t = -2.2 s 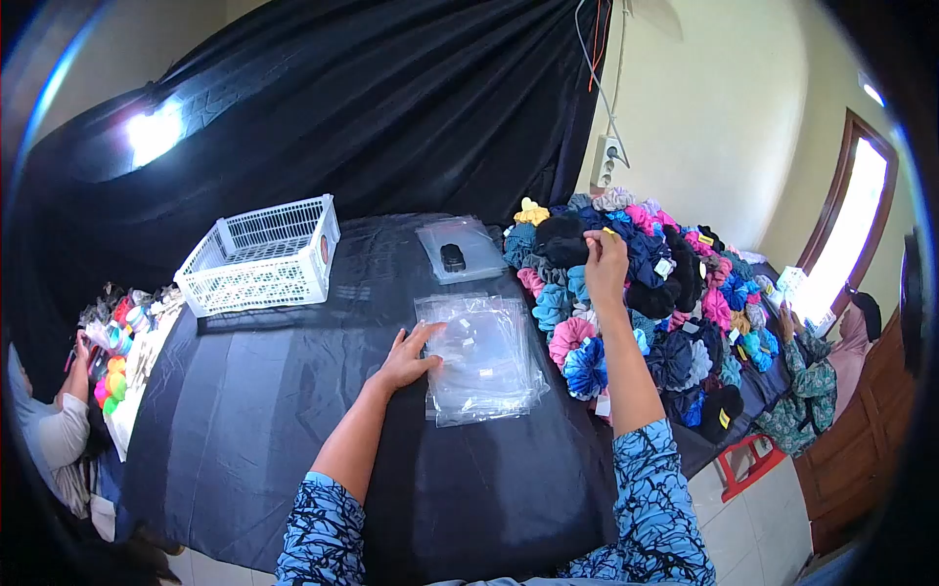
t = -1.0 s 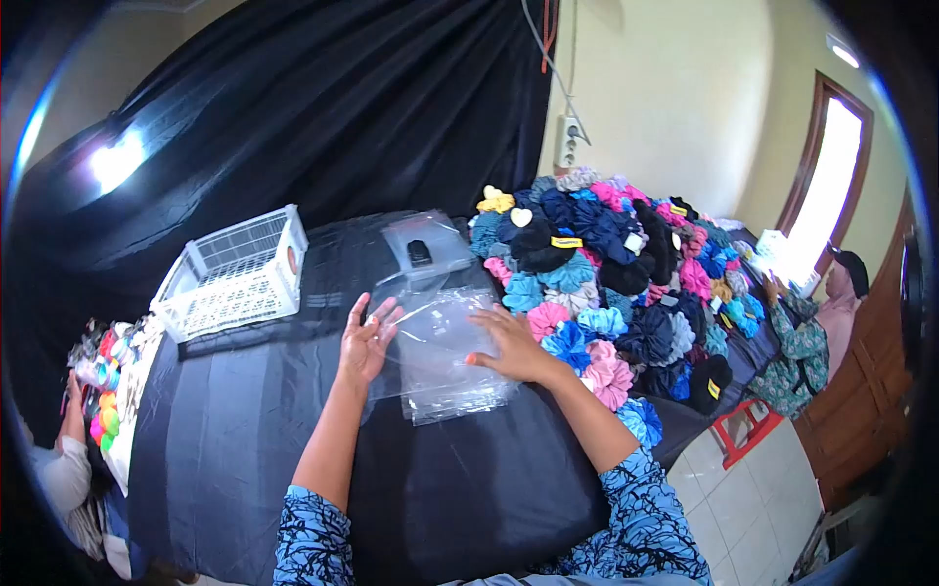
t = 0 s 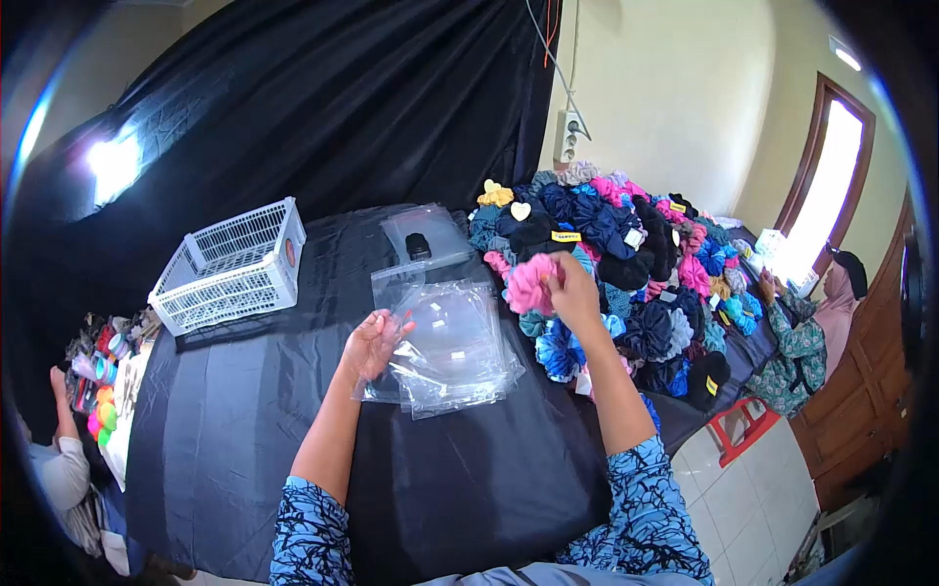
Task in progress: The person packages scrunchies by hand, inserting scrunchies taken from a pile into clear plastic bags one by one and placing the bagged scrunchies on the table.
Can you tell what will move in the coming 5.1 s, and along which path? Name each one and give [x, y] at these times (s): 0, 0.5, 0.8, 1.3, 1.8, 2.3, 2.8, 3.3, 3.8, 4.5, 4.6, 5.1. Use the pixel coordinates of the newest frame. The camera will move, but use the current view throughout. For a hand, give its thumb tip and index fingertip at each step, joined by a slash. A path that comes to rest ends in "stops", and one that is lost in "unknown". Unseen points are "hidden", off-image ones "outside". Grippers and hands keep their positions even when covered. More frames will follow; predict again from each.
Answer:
black fluffy scrunchie with yellow tag: [538, 239] [538, 239] [538, 239] [538, 239] [538, 239] [538, 239] [538, 239] [538, 239] [542, 243] [548, 240] [545, 233] [463, 264]
pink satin scrunchie with heart tag: [533, 286] [453, 310] [464, 311] stops
clear plastic bag: [409, 337] [410, 337] [408, 310] [421, 300] [458, 360] [459, 353] [451, 362] [452, 347] [453, 347] [446, 364] [451, 365] [454, 384]
left hand: [379, 322]/[383, 317] [377, 316]/[385, 307] [366, 299]/[371, 288] [389, 286]/[386, 256] [411, 302]/[406, 279] [388, 305]/[387, 318] [395, 328]/[380, 338] [393, 328]/[381, 339] [404, 338]/[397, 346] [431, 375]/[424, 371] [438, 384]/[430, 375] [443, 396]/[440, 384]
right hand: [545, 277]/[552, 263] [478, 312]/[474, 300] [475, 256]/[478, 245] [462, 282]/[451, 247] [480, 286]/[463, 245] [463, 266]/[463, 270] [480, 270]/[477, 278] [575, 236]/[579, 233] [545, 243]/[577, 244] [553, 231]/[553, 225] [551, 224]/[550, 218] [470, 271]/[472, 206]

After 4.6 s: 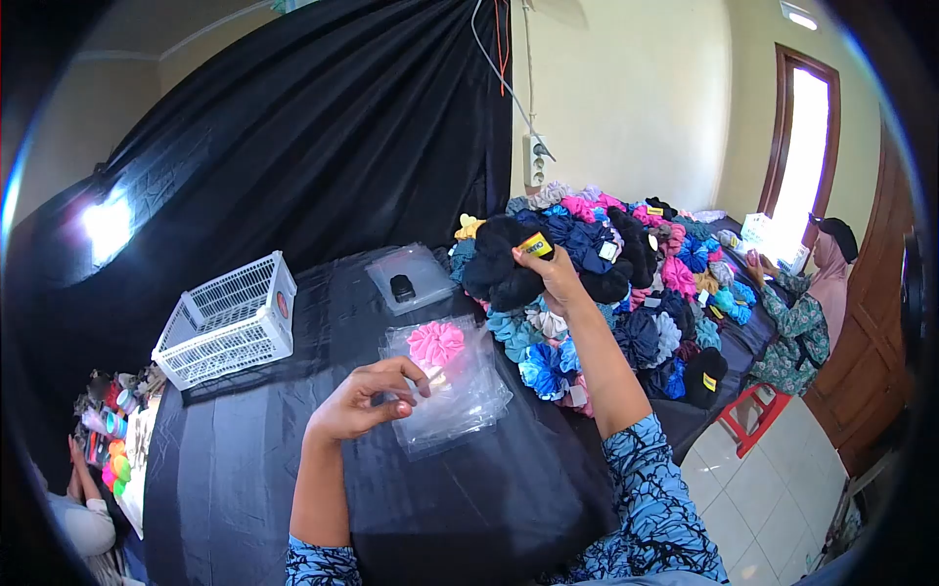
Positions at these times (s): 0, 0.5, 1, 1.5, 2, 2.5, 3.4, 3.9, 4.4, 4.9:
black fluffy scrunchie with yellow tag: [505, 264] [417, 307] [442, 337] [417, 313] [404, 305] [408, 325] [406, 391] [409, 397] [416, 408] [417, 405]
clear plastic bag: [427, 398] [432, 415] [431, 417] [432, 395] [431, 393] [427, 408] [415, 429] [400, 430] [408, 443] [403, 441]
left hand: [416, 417]/[409, 409] [423, 428]/[419, 417] [420, 385]/[414, 384] [393, 340]/[390, 341] [374, 338]/[368, 336] [372, 357]/[365, 357] [365, 366]/[365, 367] [373, 359]/[375, 362] [385, 353]/[389, 358] [382, 346]/[386, 350]
right hand: [515, 253]/[515, 246] [429, 311]/[429, 250] [451, 337]/[432, 306] [421, 314]/[420, 268] [465, 366]/[452, 315] [463, 329]/[475, 316] [463, 358]/[471, 344] [448, 354]/[447, 336] [450, 357]/[433, 340] [434, 357]/[428, 325]

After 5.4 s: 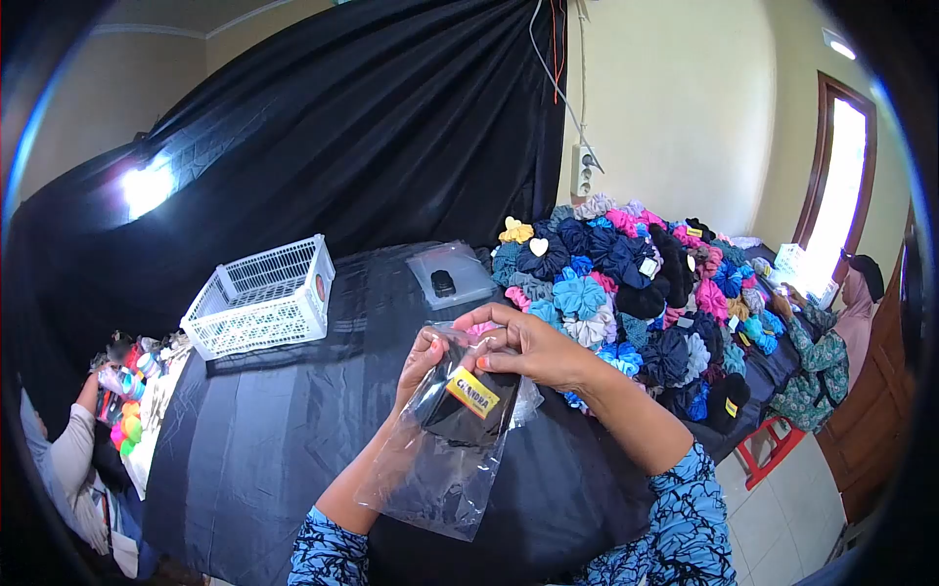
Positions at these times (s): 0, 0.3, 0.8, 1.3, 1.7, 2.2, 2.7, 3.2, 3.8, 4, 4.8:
black fluffy scrunchie with yellow tag: [464, 397] [471, 400] [472, 384] [454, 436] [470, 427] [528, 331] [520, 411] [488, 361] [441, 325] [446, 328] [472, 299]
clear plastic bag: [440, 434] [445, 434] [455, 421] [446, 431] [464, 420] [528, 317] [520, 392] [482, 319] [417, 281] [424, 281] [466, 258]
left hand: [437, 343]/[442, 346] [439, 344]/[445, 346] [433, 334]/[435, 338] [438, 356]/[444, 358] [446, 372]/[459, 353] [457, 347]/[440, 299] [467, 400]/[477, 326] [477, 361]/[479, 329] [417, 323]/[408, 296] [424, 324]/[414, 299] [408, 267]/[409, 271]
right hand: [474, 374]/[460, 327] [483, 369]/[465, 327] [510, 351]/[505, 332] [521, 395]/[507, 392] [492, 393]/[482, 388] [529, 270]/[521, 268] [519, 312]/[512, 308] [546, 270]/[561, 254] [455, 265]/[461, 256] [466, 281]/[471, 283] [526, 255]/[527, 264]

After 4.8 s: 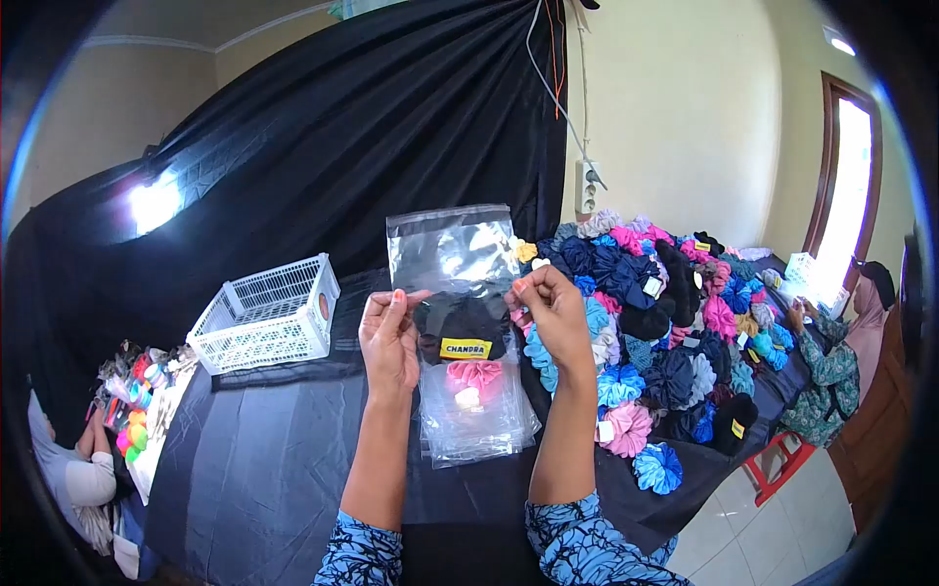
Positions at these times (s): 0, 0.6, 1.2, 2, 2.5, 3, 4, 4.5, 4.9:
black fluffy scrunchie with yellow tag: [462, 327] [466, 339] [471, 336] [465, 333] [472, 336] [509, 326] [473, 334] [476, 339] [473, 344]
clear plastic bag: [456, 286] [461, 296] [463, 295] [456, 290] [465, 294] [505, 287] [474, 289] [479, 293] [467, 321]
left hand: [398, 294]/[399, 299] [404, 307]/[406, 311] [401, 308]/[404, 310] [411, 304]/[413, 309] [405, 304]/[424, 308] [418, 304]/[428, 294] [415, 307]/[429, 310] [418, 310]/[431, 314] [422, 318]/[434, 324]
right hand: [518, 282]/[519, 290] [498, 289]/[505, 293] [496, 282]/[509, 288] [514, 271]/[513, 274] [515, 270]/[520, 284] [558, 264]/[557, 278] [529, 267]/[536, 263] [529, 274]/[554, 244] [514, 328]/[497, 317]

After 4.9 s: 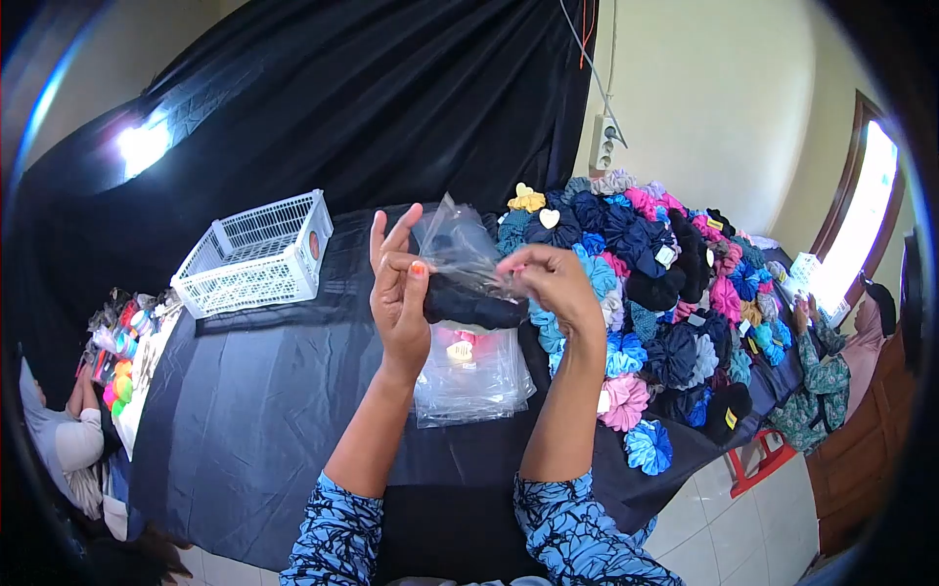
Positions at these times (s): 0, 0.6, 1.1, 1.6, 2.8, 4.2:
black fluffy scrunchie with yellow tag: [474, 296] [429, 275] [453, 248] [463, 247] [472, 254] [456, 266]
clear plastic bag: [469, 270] [429, 274] [453, 239] [463, 240] [470, 248] [453, 257]
left hand: [419, 262]/[432, 270] [358, 246]/[371, 246] [414, 245]/[395, 218] [450, 266]/[400, 208] [457, 264]/[413, 212] [385, 236]/[401, 238]
right hand: [521, 282]/[503, 267] [504, 271]/[504, 217] [485, 264]/[527, 193] [517, 227]/[520, 217] [534, 219]/[534, 229] [484, 255]/[525, 193]

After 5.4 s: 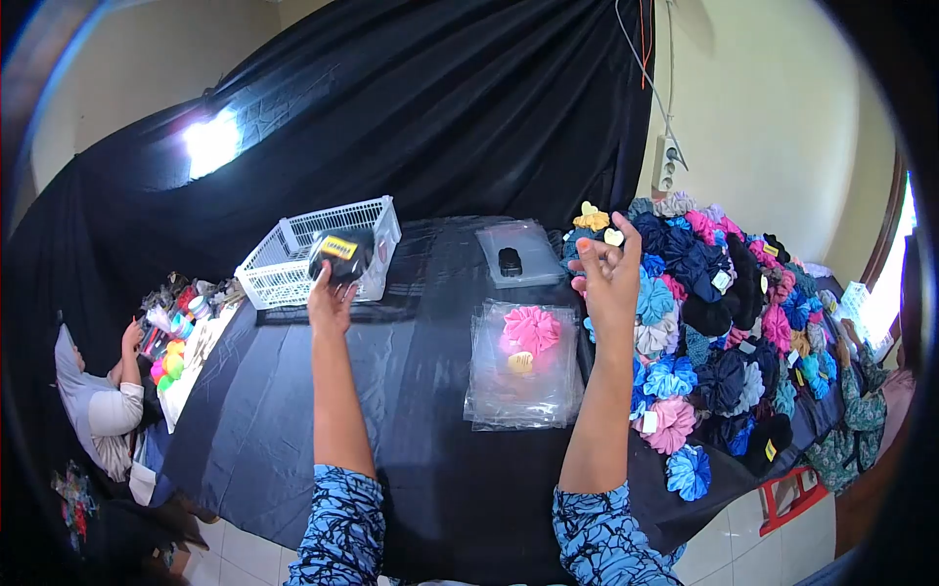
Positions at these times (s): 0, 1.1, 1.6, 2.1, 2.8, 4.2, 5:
black fluffy scrunchie with yellow tag: [343, 255] [352, 311] [355, 304] [353, 313] stops
clear plastic bag: [343, 255] [352, 311] [355, 304] [353, 313] stops
clear plastic bag: [524, 366] [524, 366] [524, 366] [525, 366] [526, 362] [523, 298] [519, 307]
left hand: [324, 261]/[330, 262] [341, 313]/[322, 310] [343, 283]/[321, 274] [490, 316]/[484, 307] [479, 307]/[479, 307] [474, 257]/[476, 256] [462, 251]/[467, 259]
right hand: [582, 241]/[615, 218] [590, 241]/[614, 224] [598, 245]/[608, 233] [538, 323]/[534, 304] [552, 335]/[554, 319] [546, 261]/[549, 263] [554, 258]/[547, 269]

